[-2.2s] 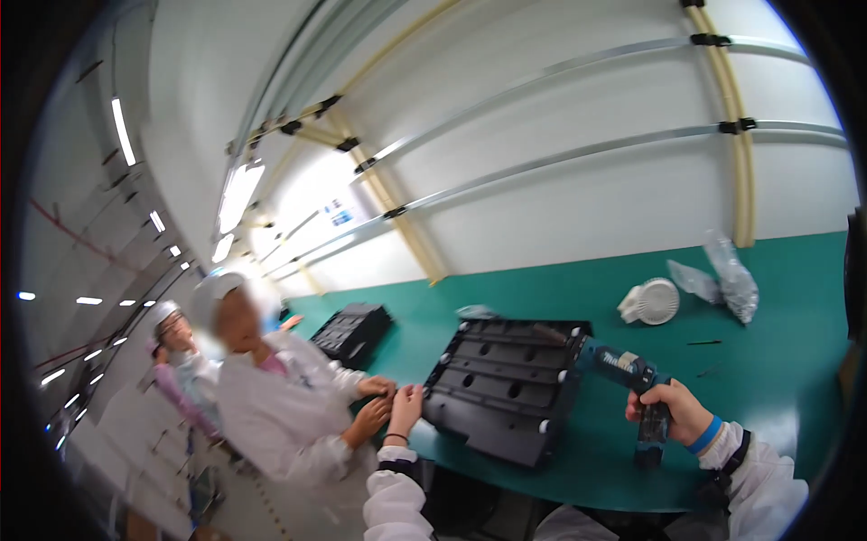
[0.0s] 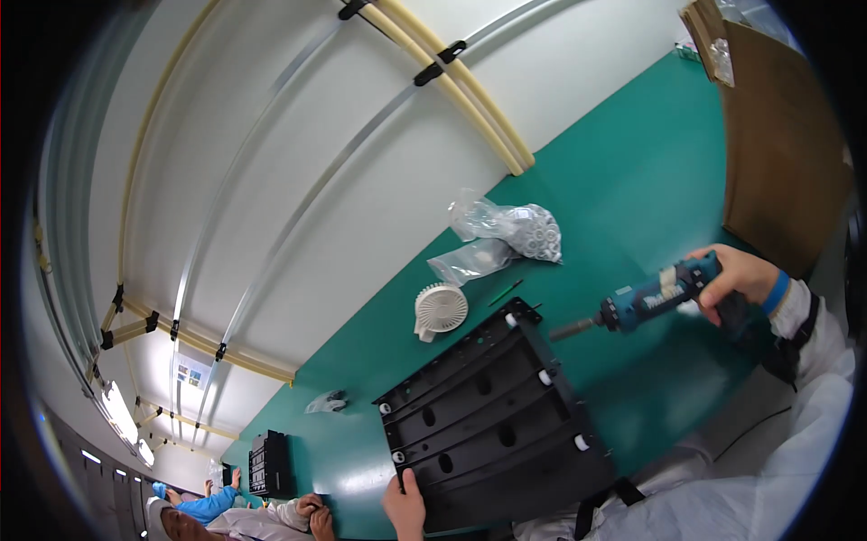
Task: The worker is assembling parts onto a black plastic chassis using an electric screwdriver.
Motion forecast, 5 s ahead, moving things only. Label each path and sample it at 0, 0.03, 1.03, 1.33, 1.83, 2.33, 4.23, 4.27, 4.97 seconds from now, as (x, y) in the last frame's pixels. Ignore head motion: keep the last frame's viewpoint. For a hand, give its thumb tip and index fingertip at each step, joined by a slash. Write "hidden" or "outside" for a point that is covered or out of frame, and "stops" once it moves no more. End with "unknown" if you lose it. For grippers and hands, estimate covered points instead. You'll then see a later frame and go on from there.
teal cordless electric screwdriver: (664, 293) (677, 302) (705, 367) (710, 367) (703, 367) (708, 367) (707, 360) (707, 360) (714, 356)
left hand: (413, 472)/(412, 476) (411, 471)/(411, 476) (607, 483)/(578, 450) (603, 475)/(585, 448) (583, 455)/(577, 447) (590, 449)/(584, 439) (588, 455)/(588, 441) (589, 456)/(588, 441) (600, 459)/(587, 446)
right hand: (696, 301)/(681, 287) (712, 312)/(698, 297) (740, 366)/(723, 347) (741, 370)/(726, 347) (727, 337)/(718, 346) (730, 341)/(728, 350) (726, 332)/(724, 337) (726, 332)/(723, 337) (742, 339)/(728, 322)

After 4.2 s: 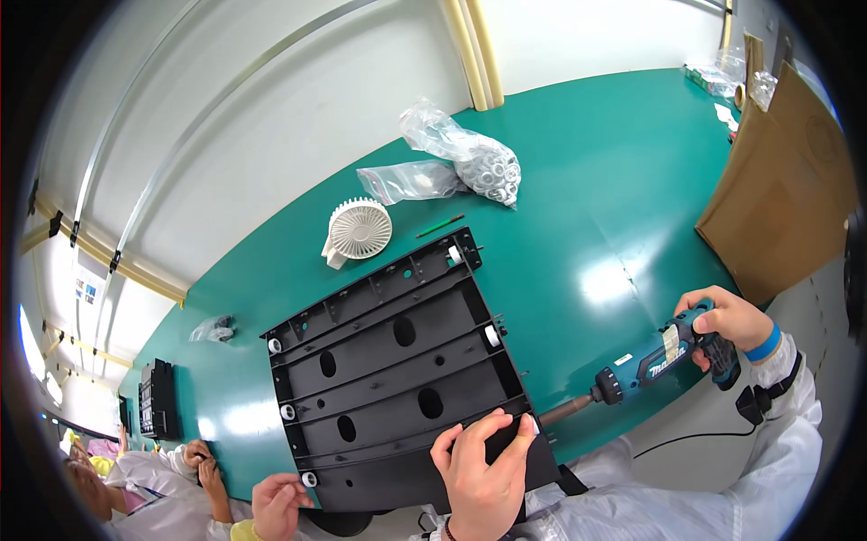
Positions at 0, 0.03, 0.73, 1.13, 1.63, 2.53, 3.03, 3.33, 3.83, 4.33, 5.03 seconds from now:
teal cordless electric screwdriver: (665, 352) (665, 352) (672, 349) (665, 350) (654, 356) (665, 351) (634, 370) (634, 369) (636, 375) (650, 345) (681, 334)
thin gray metal screwdriver bit: (478, 249) (478, 249) (478, 249) (478, 249) (478, 249) (478, 249) (478, 249) (478, 249) (483, 327) (486, 424) hidden
left hand: (526, 442)/(529, 425) (527, 442)/(529, 425) (542, 448)/(529, 432) (530, 452)/(526, 435) (472, 474)/(471, 446) (450, 206)/(435, 193) (423, 245)/(415, 237) (423, 252)/(420, 234) (450, 269)/(443, 263) (478, 442)/(474, 427) (516, 440)/(515, 426)
right hand: (694, 326)/(684, 331) (695, 326)/(684, 331) (714, 338)/(689, 318) (698, 332)/(681, 322) (686, 347)/(671, 335) (688, 341)/(673, 328) (668, 359)/(653, 347) (668, 356)/(650, 349) (672, 363)/(652, 354) (675, 336)/(664, 321) (705, 323)/(690, 304)

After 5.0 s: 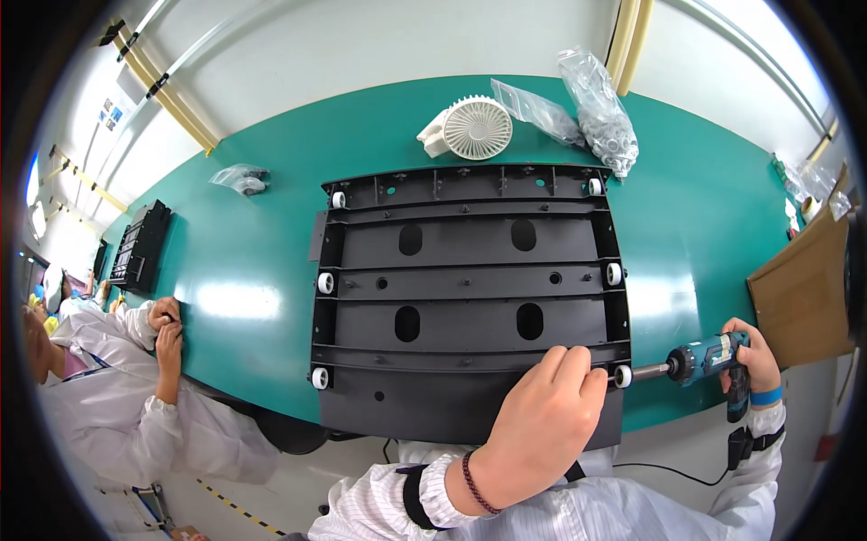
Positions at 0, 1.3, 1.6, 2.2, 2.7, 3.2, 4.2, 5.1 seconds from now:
thin gray metal screwdriver bit: hidden (567, 374) (564, 369) (601, 377) (601, 384) (602, 382) (607, 383) (610, 381)
left hand: (585, 390)/(592, 373) (551, 409)/(575, 367) (559, 406)/(580, 377) (574, 407)/(587, 377) (575, 396)/(578, 382) (570, 398)/(583, 376) (587, 397)/(598, 379) (566, 397)/(593, 377)
right hand: (742, 351)/(727, 335) (742, 357)/(727, 340) (738, 357)/(725, 341) (745, 353)/(729, 338) (743, 352)/(726, 337) (739, 360)/(723, 343) (742, 345)/(729, 343) (728, 339)/(718, 336)

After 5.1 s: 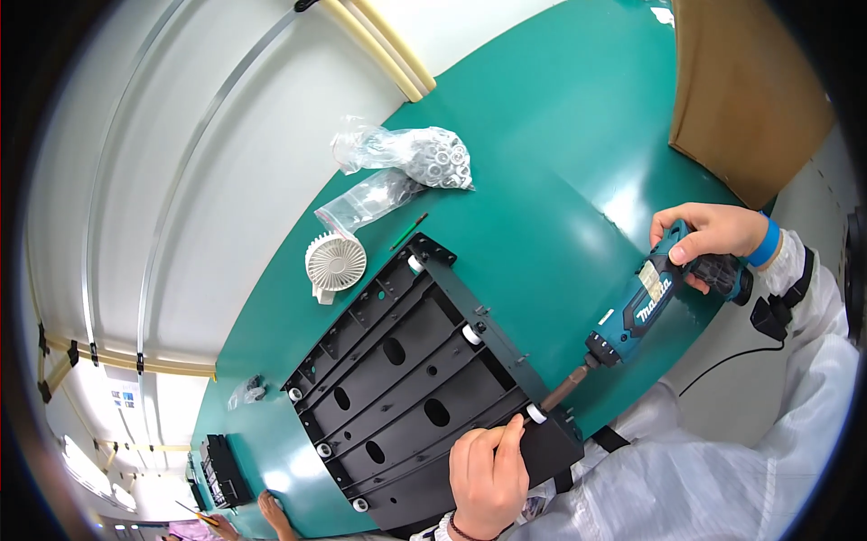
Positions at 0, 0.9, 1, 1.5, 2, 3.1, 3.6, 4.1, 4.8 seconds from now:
teal cordless electric screwdriver: (649, 293) (655, 292) (656, 289) (667, 283) (665, 293) (656, 296) (662, 289) (656, 295) (656, 271)
thin gray metal screwdriver bit: (524, 423) (519, 423) (518, 424) (519, 421) (527, 418) (517, 427) (525, 422) (527, 424) (501, 440)
left hand: (512, 441)/(517, 421) (501, 444)/(489, 432) (503, 444)/(491, 433) (511, 446)/(497, 429) (514, 450)/(506, 433) (499, 448)/(489, 437) (511, 442)/(500, 431) (519, 446)/(502, 436) (484, 460)/(476, 452)
right hand: (671, 258)/(664, 254) (687, 245)/(676, 243) (687, 244)/(676, 242) (693, 228)/(684, 229) (696, 235)/(686, 237) (687, 262)/(675, 258) (693, 237)/(682, 236) (692, 245)/(677, 241) (691, 242)/(677, 229)

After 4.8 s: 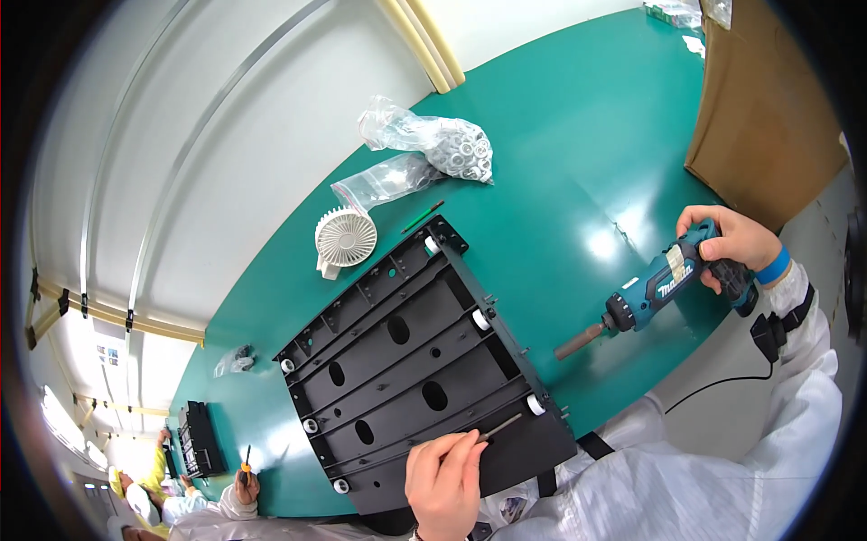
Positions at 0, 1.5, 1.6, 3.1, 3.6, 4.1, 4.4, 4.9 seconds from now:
teal cordless electric screwdriver: (667, 276) (644, 257) stops
thin gray metal screwdriver bit: (500, 427) (534, 468) (543, 468) (569, 413) hidden hidden hidden hidden
left hand: (480, 447)/(474, 437) (485, 492)/(480, 481) (486, 492)/(479, 481) (376, 454)/(388, 439) (496, 475)/(486, 447) (341, 537)/(363, 530) (486, 459)/(481, 442) (525, 424)/(520, 421)
right hand: (702, 252)/(688, 241) outside outside (587, 364)/(582, 356) (591, 386)/(592, 370) (591, 391)/(590, 380) (564, 399)/(561, 388) (549, 413)/(543, 397)

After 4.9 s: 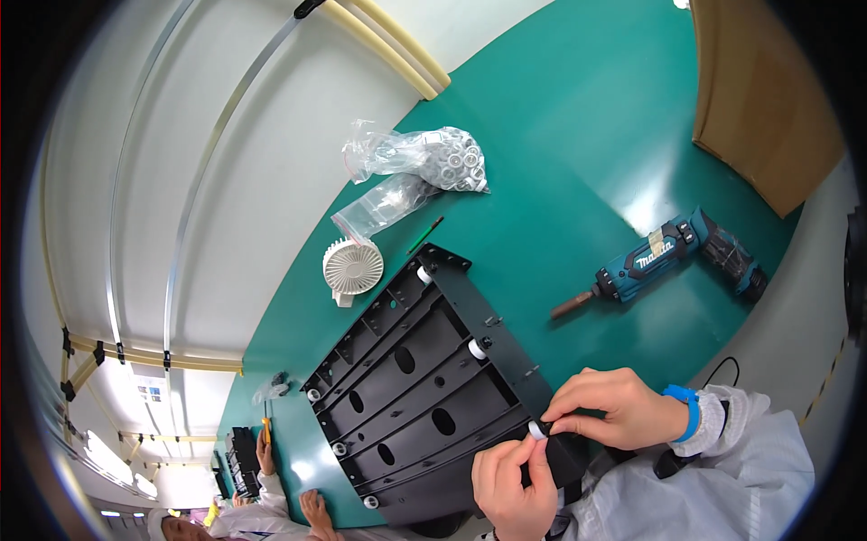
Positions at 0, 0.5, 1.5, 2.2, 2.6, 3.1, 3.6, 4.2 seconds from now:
left hand: (536, 444)/(529, 443) (546, 441)/(539, 442) (560, 424)/(547, 426) (562, 424)/(553, 425) (563, 423)/(551, 420) (561, 433)/(548, 427) (451, 496)/(439, 491) (508, 448)/(505, 435)
right hand: (557, 434)/(551, 419) (559, 428)/(556, 419) (585, 402)/(585, 391) (582, 401)/(585, 391) (588, 399)/(587, 389) (591, 365)/(602, 373) (606, 292)/(607, 282) (697, 261)/(701, 181)

